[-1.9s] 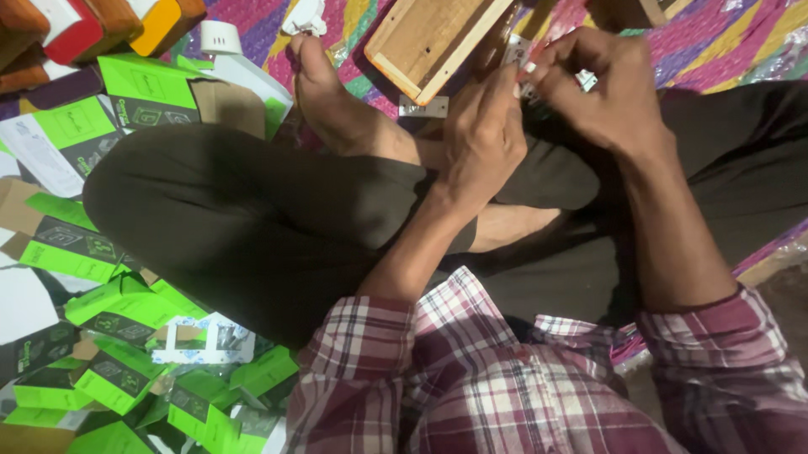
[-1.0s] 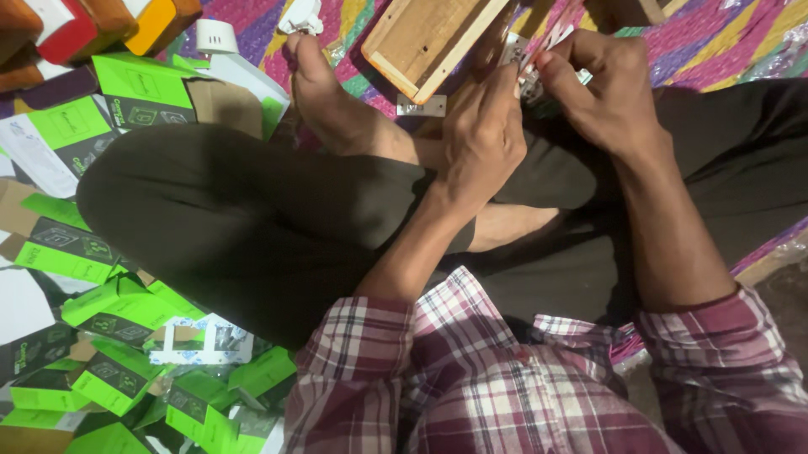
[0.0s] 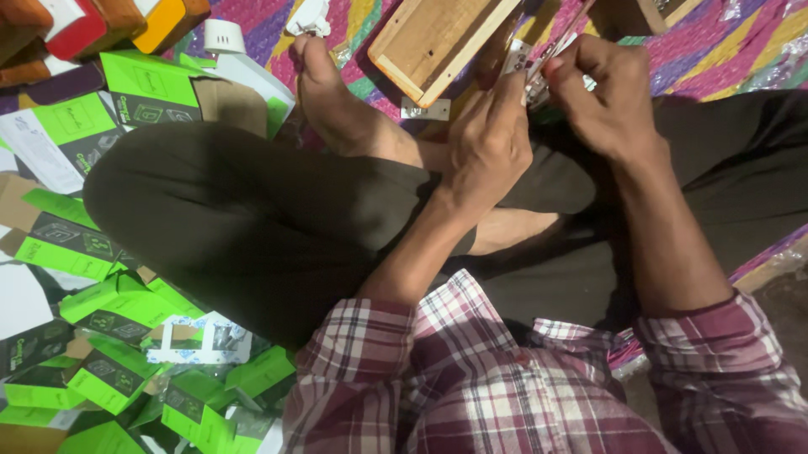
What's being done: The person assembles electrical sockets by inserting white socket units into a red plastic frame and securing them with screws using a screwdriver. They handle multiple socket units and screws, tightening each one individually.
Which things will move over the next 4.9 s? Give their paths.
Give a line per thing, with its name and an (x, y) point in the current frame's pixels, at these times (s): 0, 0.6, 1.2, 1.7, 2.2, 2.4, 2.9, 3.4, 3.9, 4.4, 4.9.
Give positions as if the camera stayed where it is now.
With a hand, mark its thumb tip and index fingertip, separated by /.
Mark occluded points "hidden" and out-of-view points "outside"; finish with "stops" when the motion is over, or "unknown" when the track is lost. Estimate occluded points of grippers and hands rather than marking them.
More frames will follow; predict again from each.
red plastic socket frame: (538, 66) (538, 65) (522, 50) (527, 53) (534, 54) (530, 51) (491, 58) (511, 72) (524, 71) (530, 76) (530, 87)
left hand: (514, 99)/(519, 69) (515, 100)/(520, 67) (511, 93)/(515, 51) (522, 98)/(519, 55) (529, 98)/(525, 55) (534, 96)/(531, 48) (487, 78)/(510, 53) (493, 81)/(509, 38) (510, 88)/(511, 35) (517, 89)/(511, 31) (513, 93)/(523, 56)
right hand: (549, 70)/(556, 82) (548, 71)/(554, 81) (524, 58)/(529, 53) (536, 57)/(535, 58) (538, 60)/(536, 55) (535, 65)/(535, 54) (548, 78)/(546, 58) (520, 98)/(529, 73) (537, 106)/(542, 90) (540, 106)/(549, 94) (540, 112)/(546, 102)

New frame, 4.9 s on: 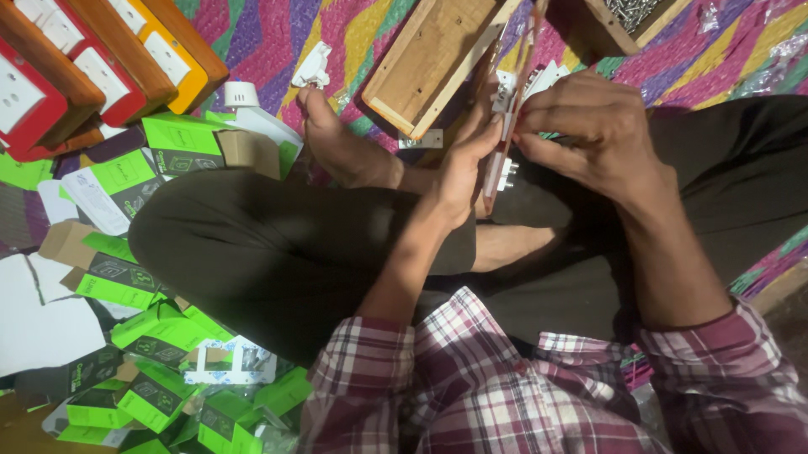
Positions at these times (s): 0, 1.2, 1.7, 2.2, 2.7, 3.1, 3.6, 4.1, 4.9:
red plastic socket frame: (511, 113) (503, 98) (412, 67) (443, 80) (439, 65) (438, 71) (444, 71) (444, 76) (457, 91)
white switch unit: hidden hidden hidden hidden (440, 72) (456, 80) (440, 74) (448, 81) (467, 82)
left hand: (498, 120)/(507, 84) (505, 138)/(478, 43) (450, 110)/(405, 42) (477, 104)/(426, 31) (460, 107)/(457, 43) (462, 97)/(444, 46) (448, 88)/(430, 60) (463, 83)/(434, 64) (461, 122)/(456, 39)
right hand: (519, 136)/(523, 127) outside (623, 40)/(620, 31) (567, 108)/(572, 101) (477, 104)/(472, 94) (510, 48)/(499, 65) (582, 53)/(595, 49) (522, 62)/(531, 44) (479, 84)/(489, 96)

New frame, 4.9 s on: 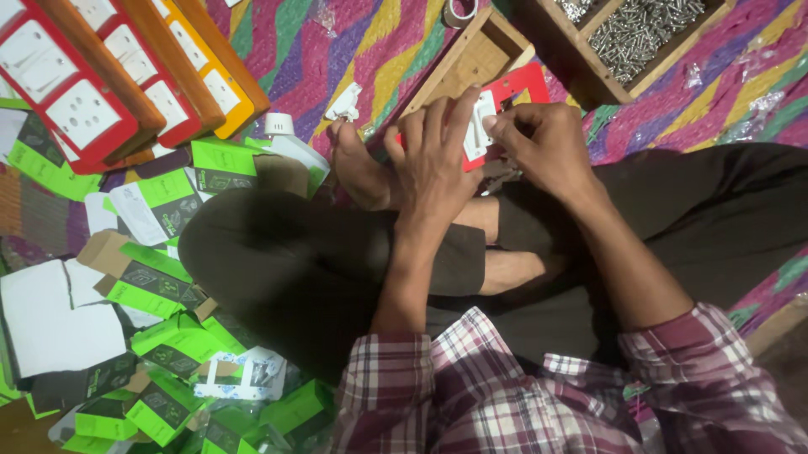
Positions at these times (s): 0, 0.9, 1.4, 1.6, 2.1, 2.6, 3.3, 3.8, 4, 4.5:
red plastic socket frame: (472, 129) (494, 187) (512, 180) (517, 183) stops
white switch unit: (481, 121) (500, 183) (518, 176) stops
left hand: (474, 156)/(474, 86) (496, 217)/(487, 152) (521, 206)/(500, 154) (523, 208)/(505, 161) stops
right hand: (491, 123)/(499, 134) (598, 121)/(605, 111) (636, 40)/(641, 24) (652, 39)/(653, 35) (551, 124)/(549, 121) (531, 167)/(524, 166) (525, 163)/(520, 150) (631, 52)/(629, 39) (625, 43)/(626, 34) (546, 116)/(554, 107)

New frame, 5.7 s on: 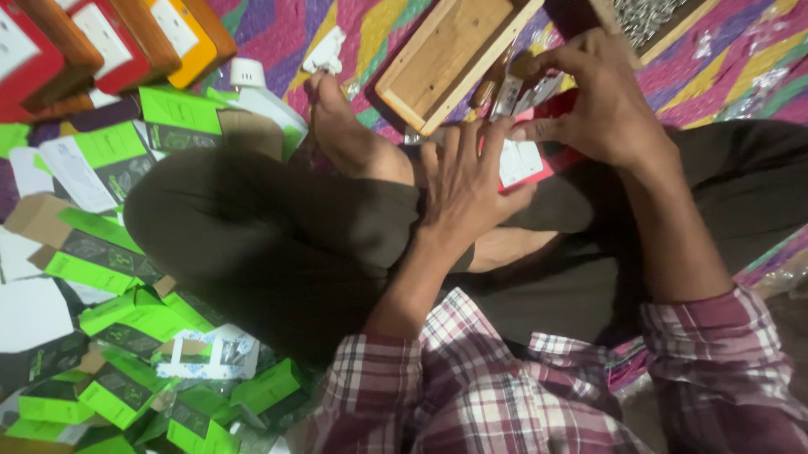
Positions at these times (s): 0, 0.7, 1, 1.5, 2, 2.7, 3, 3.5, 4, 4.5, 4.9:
red plastic socket frame: (521, 159) (522, 156) (517, 154) (500, 114) (497, 113) (495, 114) (495, 113) (477, 107) (474, 107) (454, 97) (488, 104)
white switch unit: (528, 156) (528, 153) (526, 149) (503, 106) (498, 106) (498, 105) (496, 105) (479, 99) (475, 97) (459, 99) (491, 96)
left hand: (530, 186)/(507, 124) (536, 192)/(526, 127) (522, 204)/(518, 122) (490, 158)/(518, 109) (487, 154)/(515, 106) (485, 149)/(509, 107) (485, 145)/(508, 110) (463, 142)/(498, 96) (452, 138)/(487, 102) (474, 131)/(440, 62) (494, 146)/(504, 82)
right hand: (520, 138)/(539, 81) outside outside (542, 111)/(534, 115) (535, 106)/(528, 113) (524, 109)/(530, 97) (517, 114)/(527, 104) (571, 128)/(535, 102) (531, 137)/(496, 82) (636, 7)/outside outside

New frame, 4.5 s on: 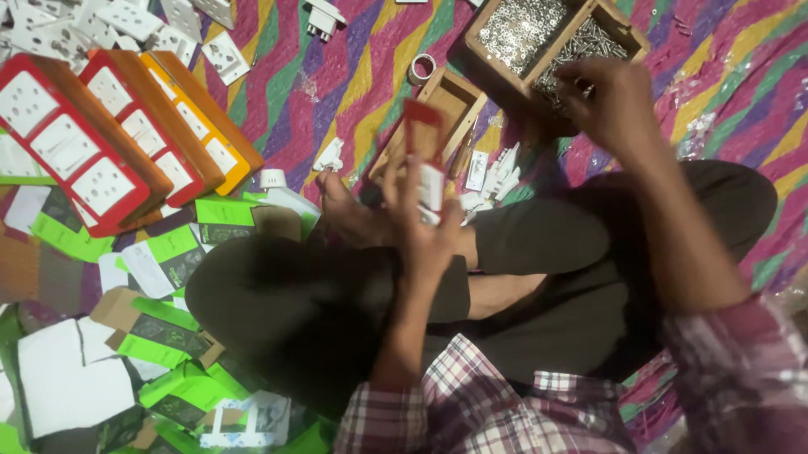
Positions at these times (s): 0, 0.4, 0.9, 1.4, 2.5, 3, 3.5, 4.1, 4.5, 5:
red plastic socket frame: (427, 177) (456, 178) (462, 182) (467, 183) (458, 171) (462, 168) (476, 173) (478, 171) (485, 179) (485, 183)
white switch unit: (431, 178) (458, 172) (464, 177) (469, 179) (457, 167) (463, 164) (473, 165) (477, 169) (482, 185) (482, 187)
left hand: (449, 200)/(411, 155) (469, 209)/(462, 161) (474, 215)/(470, 174) (477, 217)/(471, 178) (473, 213)/(472, 178) (475, 204)/(460, 173) (481, 206)/(465, 180) (481, 203)/(469, 166) (477, 208)/(473, 170) (476, 211)/(477, 174)
right hand: (559, 93)/(556, 81) (566, 83)/(566, 76) (497, 175)/(496, 168) (499, 178)/(503, 158) (501, 174)/(497, 167) (512, 60)/(503, 51) (556, 54)/(554, 43) (492, 168)/(490, 157) (489, 174)/(486, 163) (490, 174)/(489, 167)

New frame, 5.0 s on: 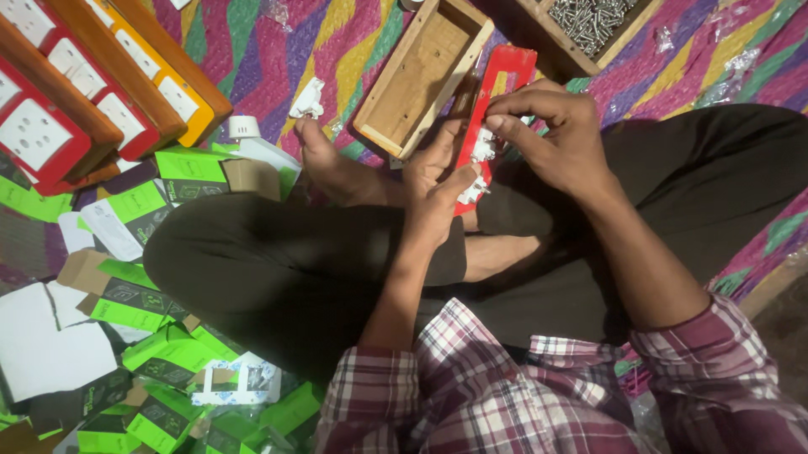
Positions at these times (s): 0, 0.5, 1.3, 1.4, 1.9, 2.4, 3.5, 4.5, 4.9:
red plastic socket frame: (489, 132) (492, 134) (493, 138) (491, 138) (500, 143) (431, 117) (438, 98) (388, 84) (396, 88)
wooden box with orange side: (423, 76) (423, 76) (423, 76) (423, 76) (423, 76) (423, 76) (423, 76) (423, 76) (397, 32)
white switch unit: (485, 137) (488, 138) (490, 143) (488, 142) (505, 140) (428, 112) (434, 98) (390, 73) (397, 74)
left hand: (477, 165)/(479, 121) (476, 161)/(477, 115) (476, 164)/(488, 125) (473, 164)/(485, 129) (490, 194)/(487, 129) (453, 168)/(432, 116) (446, 158)/(428, 95) (413, 139)/(379, 66) (420, 140)/(386, 68)
right hand: (495, 122)/(494, 113) (496, 118)/(495, 114) (494, 119)/(496, 117) (493, 118)/(494, 116) (539, 84)/(529, 84) (613, 11)/(613, 8) (549, 81)/(554, 74) unknown

